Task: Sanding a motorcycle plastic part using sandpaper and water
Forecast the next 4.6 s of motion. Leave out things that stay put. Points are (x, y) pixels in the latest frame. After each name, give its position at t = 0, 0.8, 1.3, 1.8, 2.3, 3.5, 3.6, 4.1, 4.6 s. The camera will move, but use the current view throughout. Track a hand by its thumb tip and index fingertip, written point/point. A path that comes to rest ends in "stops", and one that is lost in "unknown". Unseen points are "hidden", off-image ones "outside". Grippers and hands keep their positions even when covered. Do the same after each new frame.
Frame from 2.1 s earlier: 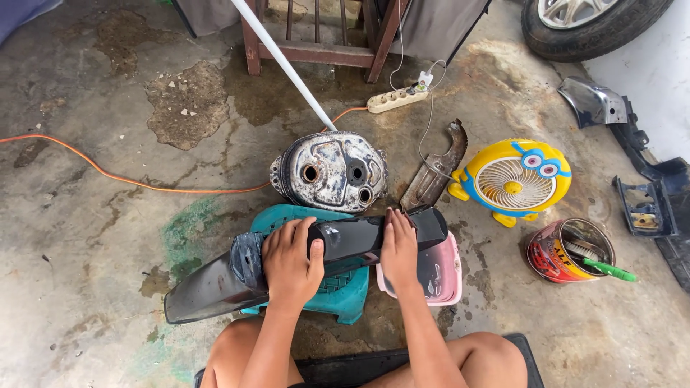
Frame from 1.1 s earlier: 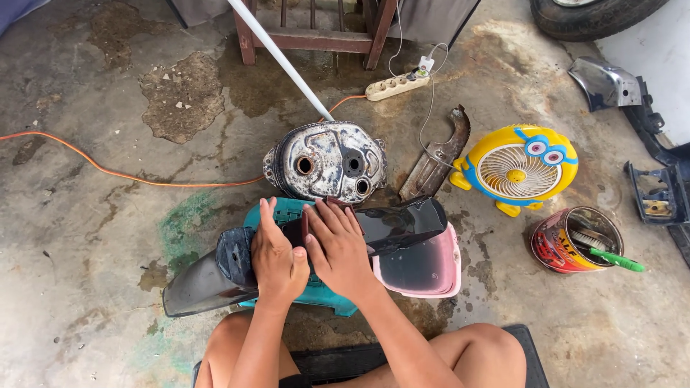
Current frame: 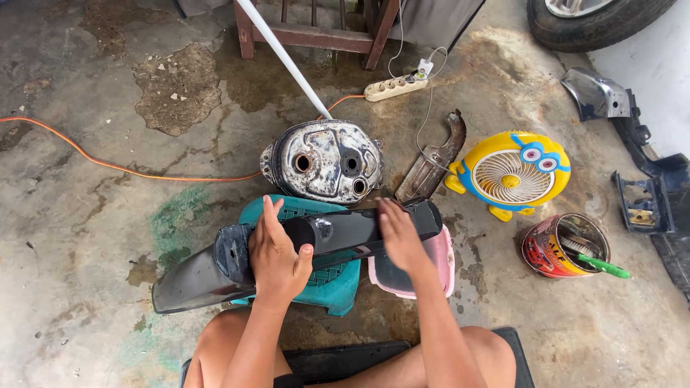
black plastic motorcycle fender: (300, 245) (303, 243) (314, 242) (312, 240) (299, 246) (283, 253) (284, 252) (295, 248) (301, 247)
reddish-brown sandpaper sheet: (370, 211) (380, 210) (404, 216) (342, 217) (334, 216) (391, 213) (367, 213) (384, 214) (331, 215)
left hand: (311, 246)/(266, 199) (312, 254)/(271, 198) (311, 248)/(273, 198) (307, 249)/(274, 199) (310, 248)/(275, 200) (293, 236)/(276, 197) stops
right hand: (384, 220)/(376, 203) (373, 220)/(366, 200) (397, 219)/(391, 204) (327, 240)/(321, 210) (317, 238)/(313, 209) (391, 220)/(384, 206) (356, 220)/(349, 203) (382, 213)/(370, 204) (318, 226)/(308, 207)

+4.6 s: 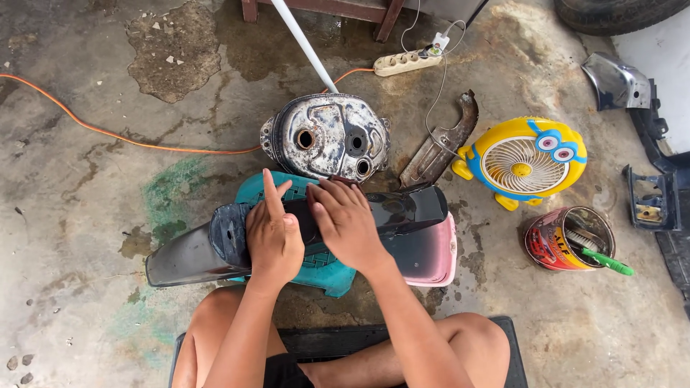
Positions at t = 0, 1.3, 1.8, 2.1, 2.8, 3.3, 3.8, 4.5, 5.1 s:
reddish-brown sandpaper sheet: (330, 196) (324, 208) (383, 198) (347, 204) (415, 247) (364, 216) (387, 198) (407, 203) (391, 207)
left hand: (285, 215)/(267, 174) (300, 222)/(280, 177) (304, 223)/(280, 175) (301, 223)/(279, 177) (304, 222)/(277, 176) (303, 220)/(276, 175) (301, 221)/(275, 175) (301, 222)/(277, 176) (305, 224)/(283, 176)
right hand: (316, 207)/(306, 186) (309, 230)/(306, 195) (376, 209)/(369, 187) (335, 228)/(330, 194) (414, 244)/(410, 241) (382, 213)/(373, 193) (391, 202)/(383, 183) (405, 209)/(403, 194) (340, 247)/(378, 192)

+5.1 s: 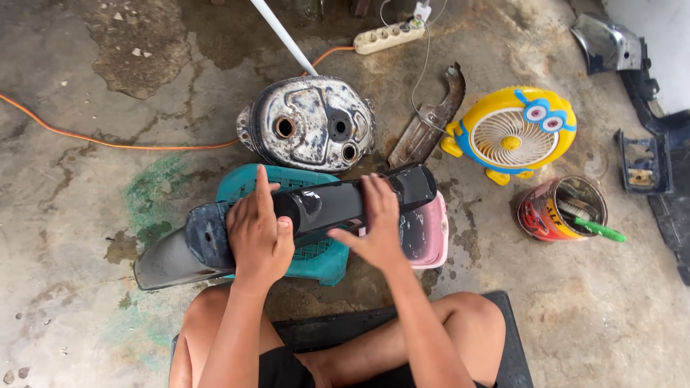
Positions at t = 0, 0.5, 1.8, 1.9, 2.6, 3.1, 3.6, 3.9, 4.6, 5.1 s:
reddish-brown sandpaper sheet: (376, 192) (320, 219) (393, 183) (380, 183) (396, 186) (354, 183) (353, 181) (345, 187) (323, 196) (409, 185)
right hand: (327, 237)/(362, 177) (304, 253)/(299, 212) (395, 185)/(389, 173) (373, 186)/(360, 162) (398, 188)/(392, 177) (344, 194)/(333, 171) (348, 193)/(328, 166) (334, 201)/(322, 175) (317, 220)/(298, 187) (398, 185)/(398, 169)

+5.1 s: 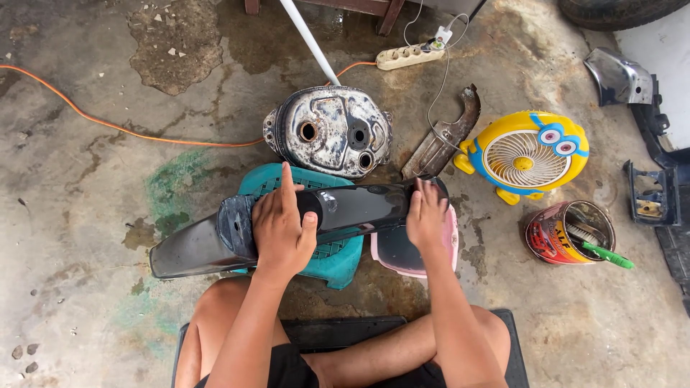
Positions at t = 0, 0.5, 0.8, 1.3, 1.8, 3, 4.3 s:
black plastic motorcycle fender: (300, 218) (308, 217) (309, 216) (307, 217) (307, 218) (332, 214) (328, 210)
reddish-brown sandpaper sheet: (425, 194) (423, 197) (410, 196) (417, 195) (436, 205) (430, 228) (350, 210)
left hand: (311, 212)/(284, 167) (312, 211)/(287, 167) (312, 211)/(287, 167) (312, 212)/(286, 167) (313, 213)/(285, 168) (333, 205)/(294, 184) (286, 254)/(302, 189)
right hand: (415, 193)/(415, 178) (421, 202)/(416, 186) (420, 200)/(411, 194) (422, 202)/(414, 183) (427, 206)/(435, 189) (456, 223)/(444, 213) (326, 255)/(335, 205)

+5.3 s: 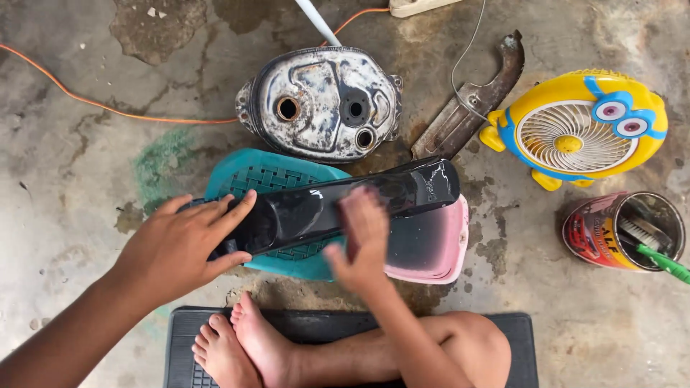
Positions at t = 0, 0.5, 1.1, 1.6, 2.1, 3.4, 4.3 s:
black plastic motorcycle fender: (302, 216) (295, 213) (291, 218) stops
reddish-brown sandpaper sheet: (359, 213) (388, 197) (387, 204) (374, 205) (355, 214) (380, 204) (387, 197)
right hand: (333, 246)/(351, 196) (367, 213)/(392, 182) (368, 217)/(393, 187) (353, 220)/(382, 189) (323, 239)/(361, 195) (356, 222)/(379, 188) (368, 212)/(393, 182)

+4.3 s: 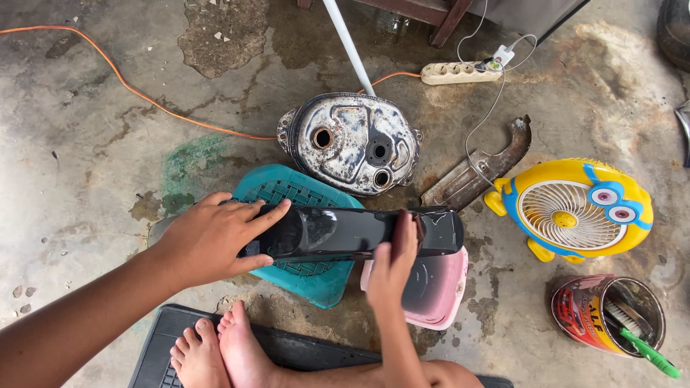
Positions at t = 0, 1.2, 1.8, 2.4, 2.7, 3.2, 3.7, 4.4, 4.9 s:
reddish-brown sandpaper sheet: (405, 233) (371, 238) (384, 239) (400, 229) (368, 244) (355, 247) (371, 244) (415, 236) (419, 233)
right hand: (386, 243)/(411, 220) (336, 260)/(360, 222) (357, 261)/(385, 221) (384, 241)/(400, 214) (333, 264)/(359, 226) (324, 276)/(344, 232) (339, 266)/(365, 228) (403, 241)/(420, 229) (407, 236)/(423, 224)

